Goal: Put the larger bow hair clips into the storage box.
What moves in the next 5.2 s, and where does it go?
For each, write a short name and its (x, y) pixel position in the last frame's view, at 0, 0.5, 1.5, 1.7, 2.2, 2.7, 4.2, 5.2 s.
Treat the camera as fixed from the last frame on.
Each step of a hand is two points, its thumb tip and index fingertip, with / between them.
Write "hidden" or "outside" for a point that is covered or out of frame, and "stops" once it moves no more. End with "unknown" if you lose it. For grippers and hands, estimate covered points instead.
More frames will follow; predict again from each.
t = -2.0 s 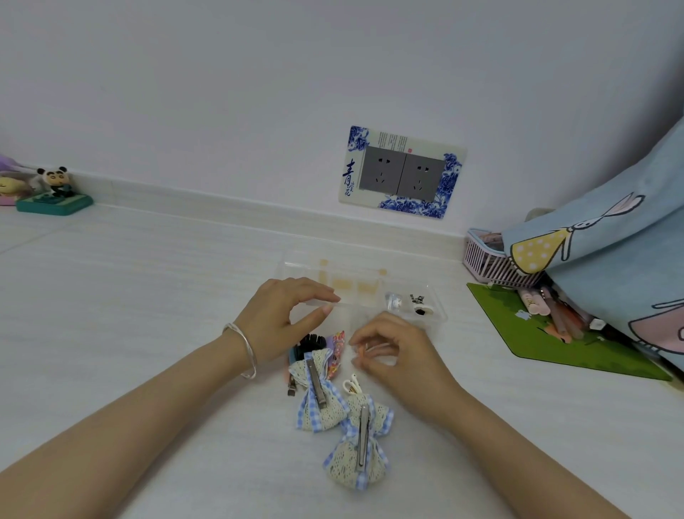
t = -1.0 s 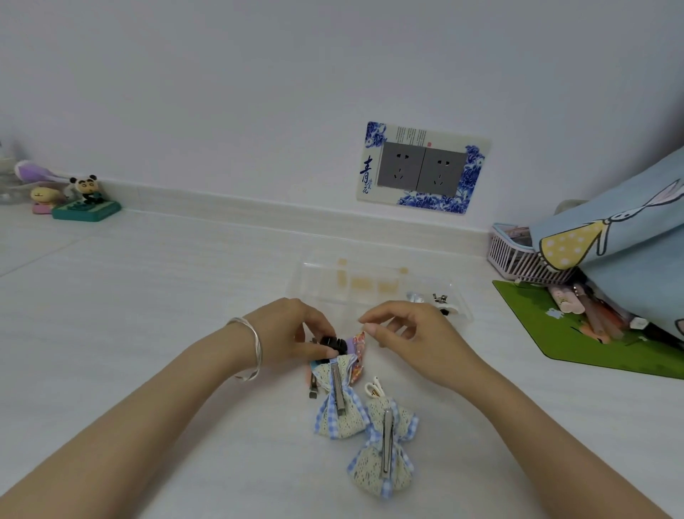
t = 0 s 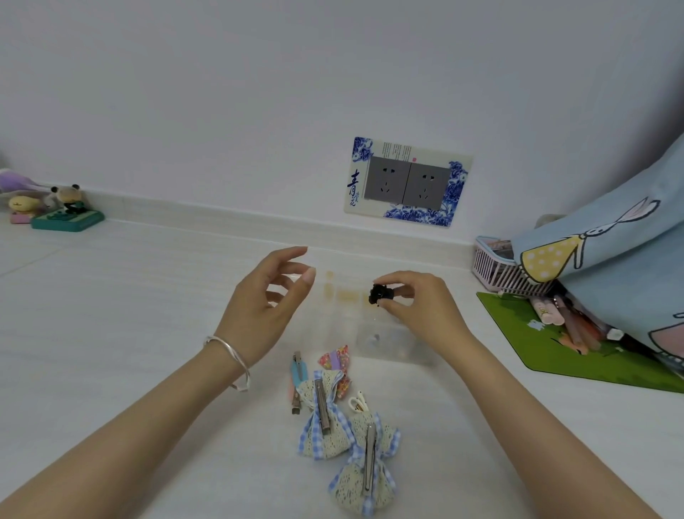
small black claw clip: (381, 293) (370, 317) stops
cream bow clip with blue gingham trim: (324, 413) (324, 413) (365, 288) (355, 288) (346, 301) (346, 312) (344, 314) hidden
cream bow clip with blue gingham trim: (367, 462) (367, 462) (367, 462) (367, 462) (367, 462) (367, 462) (363, 273) (347, 308)
left hand: (309, 271)/(310, 247) (337, 308)/(337, 310) (293, 266)/(294, 251) (287, 268)/(284, 248) (308, 293)/(317, 286) (312, 303)/(322, 318) (304, 271)/(310, 263) (319, 305)/(328, 309)
right hand: (381, 300)/(372, 281) (389, 293)/(374, 290) (353, 274)/(373, 263) (347, 274)/(369, 268) (354, 274)/(344, 305) (355, 297)/(349, 307) (370, 256)/(364, 259) (347, 290)/(340, 302)

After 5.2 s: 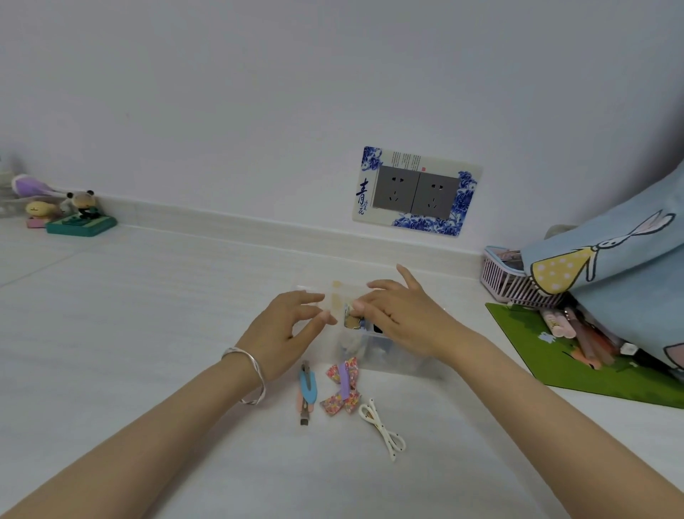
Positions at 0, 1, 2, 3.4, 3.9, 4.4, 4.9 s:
white cord bow clip: (382, 429) (404, 332) (387, 346) (359, 345) stops
orange floral bow with purple clip: (343, 385) (343, 385) (343, 385) (326, 314) (333, 321) (331, 318) (328, 330)
left hand: (329, 315)/(337, 319) (333, 322)/(337, 338) (333, 324)/(338, 326) (294, 302)/(300, 284) (292, 306)/(300, 289) (292, 309)/(302, 296) (294, 313)/(305, 305)
right hand: (357, 300)/(349, 311) (404, 308)/(403, 298) (360, 291)/(356, 314) (327, 285)/(328, 290) (327, 297)/(332, 305) (325, 307)/(339, 311) (326, 296)/(323, 315)

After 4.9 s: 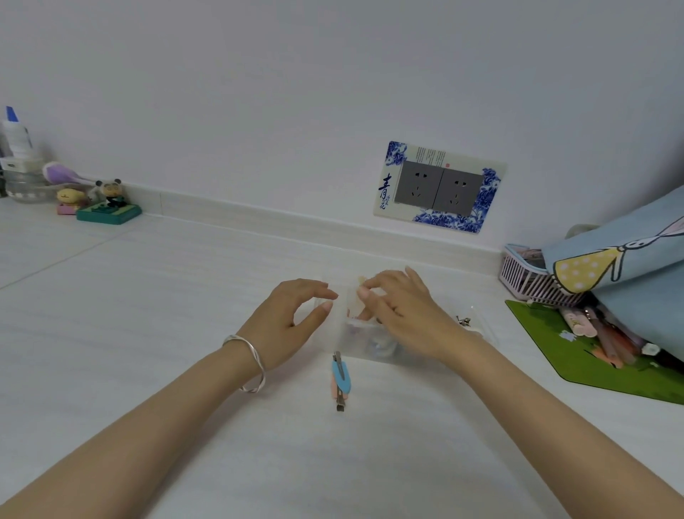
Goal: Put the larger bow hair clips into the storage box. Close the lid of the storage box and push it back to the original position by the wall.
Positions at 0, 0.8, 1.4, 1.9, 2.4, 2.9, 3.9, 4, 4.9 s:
light blue hair clip: (341, 375) (341, 375) (341, 375) (342, 366) (362, 335) hidden hidden hidden hidden
peach pink hair clip: (339, 396) (343, 386) (366, 308) hidden hidden hidden hidden hidden hidden
left hand: (331, 303)/(338, 296) (331, 310)/(343, 317) (331, 309)/(342, 315) (331, 312)/(343, 317) (335, 318)/(339, 325) (341, 309)/(345, 298) (340, 238)/(341, 239) (348, 239)/(353, 245) (361, 326)/(371, 299)
right hand: (361, 288)/(354, 306) (335, 384)/(330, 378) (364, 304)/(365, 306) (346, 371)/(338, 349) (371, 336)/(367, 330) (417, 283)/(406, 277) (489, 263)/(476, 258) (485, 272)/(476, 268) (449, 347)/(443, 314)

